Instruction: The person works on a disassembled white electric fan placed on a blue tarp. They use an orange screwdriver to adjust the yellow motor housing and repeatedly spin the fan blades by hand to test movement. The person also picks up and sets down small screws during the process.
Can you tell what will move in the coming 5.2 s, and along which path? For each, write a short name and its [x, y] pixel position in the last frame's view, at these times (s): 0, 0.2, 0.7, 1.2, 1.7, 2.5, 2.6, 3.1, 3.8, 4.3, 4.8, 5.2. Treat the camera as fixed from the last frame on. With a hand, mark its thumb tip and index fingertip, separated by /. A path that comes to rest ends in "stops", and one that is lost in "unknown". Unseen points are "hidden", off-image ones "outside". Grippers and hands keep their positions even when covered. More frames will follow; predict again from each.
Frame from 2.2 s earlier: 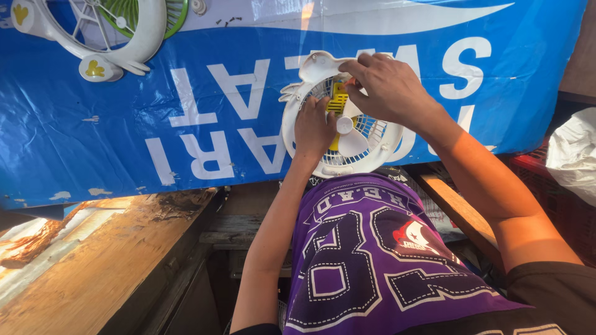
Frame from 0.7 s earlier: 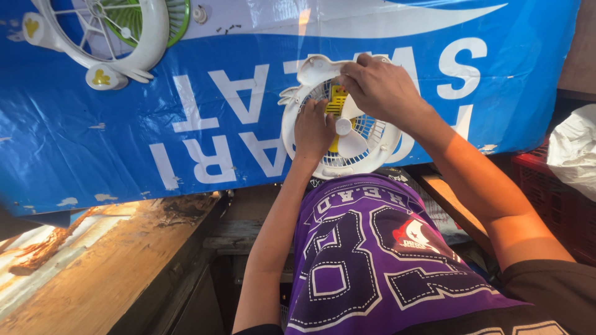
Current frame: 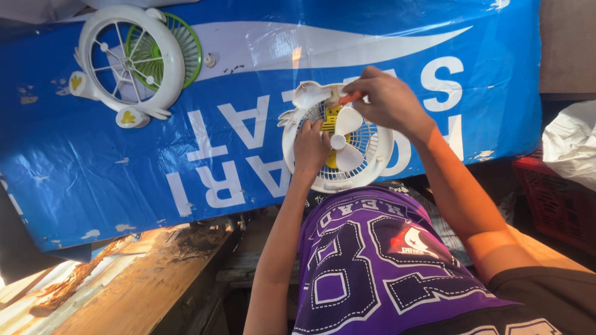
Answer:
white fan body with blades and yellow motor: [337, 139] [338, 139] [339, 142] [336, 139] [333, 140] [303, 163] [302, 169] [317, 161] [381, 144] [387, 145] [390, 147] [408, 142]
orange screwdriver: [350, 98] [381, 67] [393, 85] [382, 80] stops
left hand: [325, 133]/[320, 120] [329, 131]/[323, 118] [344, 145]/[352, 123] [324, 138]/[307, 122] [303, 125]/[307, 118] [284, 141]/[299, 134] [286, 143]/[300, 136] [303, 141]/[316, 135] [354, 142]/[359, 127] [325, 169]/[329, 161] [337, 161]/[334, 156] [320, 147]/[319, 147]
right hand: [357, 103]/[349, 91] [401, 72]/[393, 64] [406, 99]/[406, 92] [394, 94]/[401, 86] [351, 128]/[350, 114] [304, 140]/[315, 102] [296, 145]/[295, 116] [358, 124]/[344, 126] [416, 114]/[392, 114] [441, 122]/[415, 119] [448, 137]/[422, 131] [480, 180]/[476, 164]

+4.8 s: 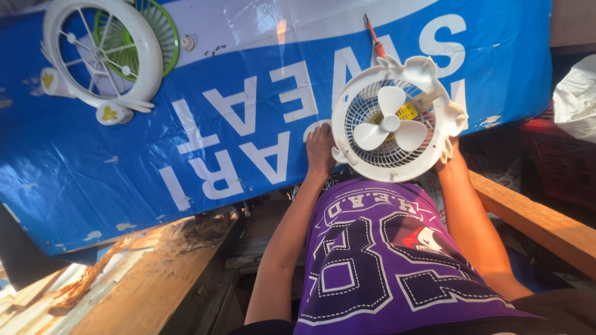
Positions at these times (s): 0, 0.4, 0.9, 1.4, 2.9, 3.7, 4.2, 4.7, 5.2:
white fan body with blades and yellow motor: [394, 121] [414, 114] [414, 114] [414, 114] [414, 114] [418, 122] [348, 117] [337, 110] [331, 108]
left hand: [339, 140]/[335, 135] [319, 127]/[318, 127] [354, 135]/[348, 117] [279, 134]/[272, 121] [310, 114]/[305, 104] [344, 126]/[342, 115] [301, 167]/[292, 156] [304, 167]/[293, 158] [298, 148]/[272, 132]
right hand: [457, 106]/[428, 102] [493, 151]/[488, 133] [378, 86]/[333, 93] [351, 9]/[257, 32] [266, 32]/[253, 24] [454, 117]/[459, 107] [368, 70]/[353, 65] [362, 62]/[345, 60] [389, 55]/[399, 42]

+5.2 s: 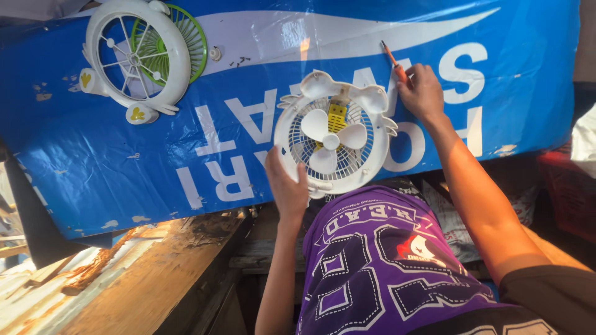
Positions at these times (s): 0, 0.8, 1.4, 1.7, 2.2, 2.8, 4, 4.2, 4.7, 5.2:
orange screwdriver: [397, 68] [361, 97] [352, 100] [346, 106] hidden hidden hidden hidden hidden hidden
left hand: [302, 166]/[278, 148] [342, 138]/[338, 125] stops
right hand: [398, 80]/[408, 69] [360, 101]/[357, 97] [354, 101]/[355, 97] [345, 105]/[350, 103] [343, 104]/[356, 105] [341, 102]/[354, 104] [335, 102]/[338, 98] [339, 106]/[344, 101] [332, 102]/[346, 100] [345, 108]/[346, 102]

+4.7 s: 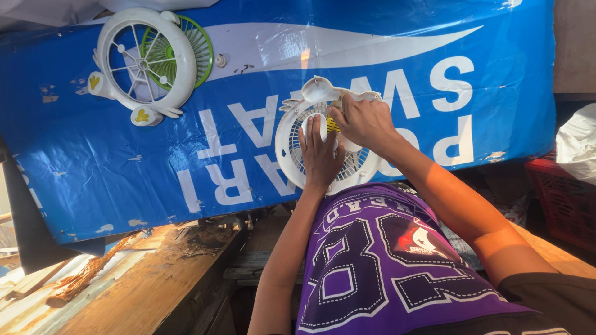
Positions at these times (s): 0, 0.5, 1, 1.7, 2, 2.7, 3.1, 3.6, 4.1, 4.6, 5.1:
left hand: [339, 143]/[335, 130] [341, 144]/[335, 132] [341, 145]/[336, 133] [340, 143]/[335, 130] [341, 144]/[334, 129] [345, 128]/[349, 116] [335, 141]/[333, 126] [334, 139]/[331, 135] [334, 137]/[331, 132] [336, 132]/[338, 119] [344, 129]/[346, 118]
right hand: [333, 111]/[346, 111] [346, 118]/[347, 112] [341, 108]/[351, 111] [340, 117]/[346, 113] [339, 110]/[353, 109] [347, 119]/[360, 122] [350, 124]/[363, 128] [348, 123]/[361, 116] [342, 117]/[346, 108] [343, 120]/[352, 118] [341, 121]/[352, 118]

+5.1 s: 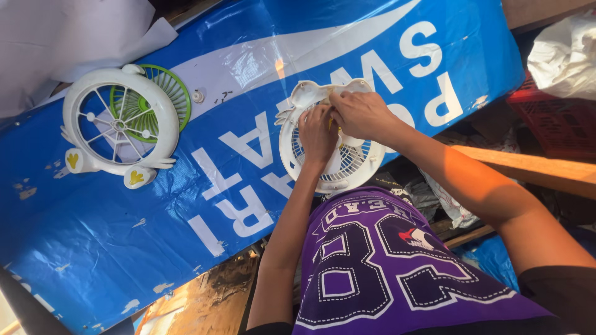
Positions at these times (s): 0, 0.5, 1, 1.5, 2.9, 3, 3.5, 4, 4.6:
left hand: [337, 120]/[335, 109] [338, 122]/[336, 109] [335, 123]/[335, 110] [333, 120]/[332, 109] [337, 134]/[324, 114] stops

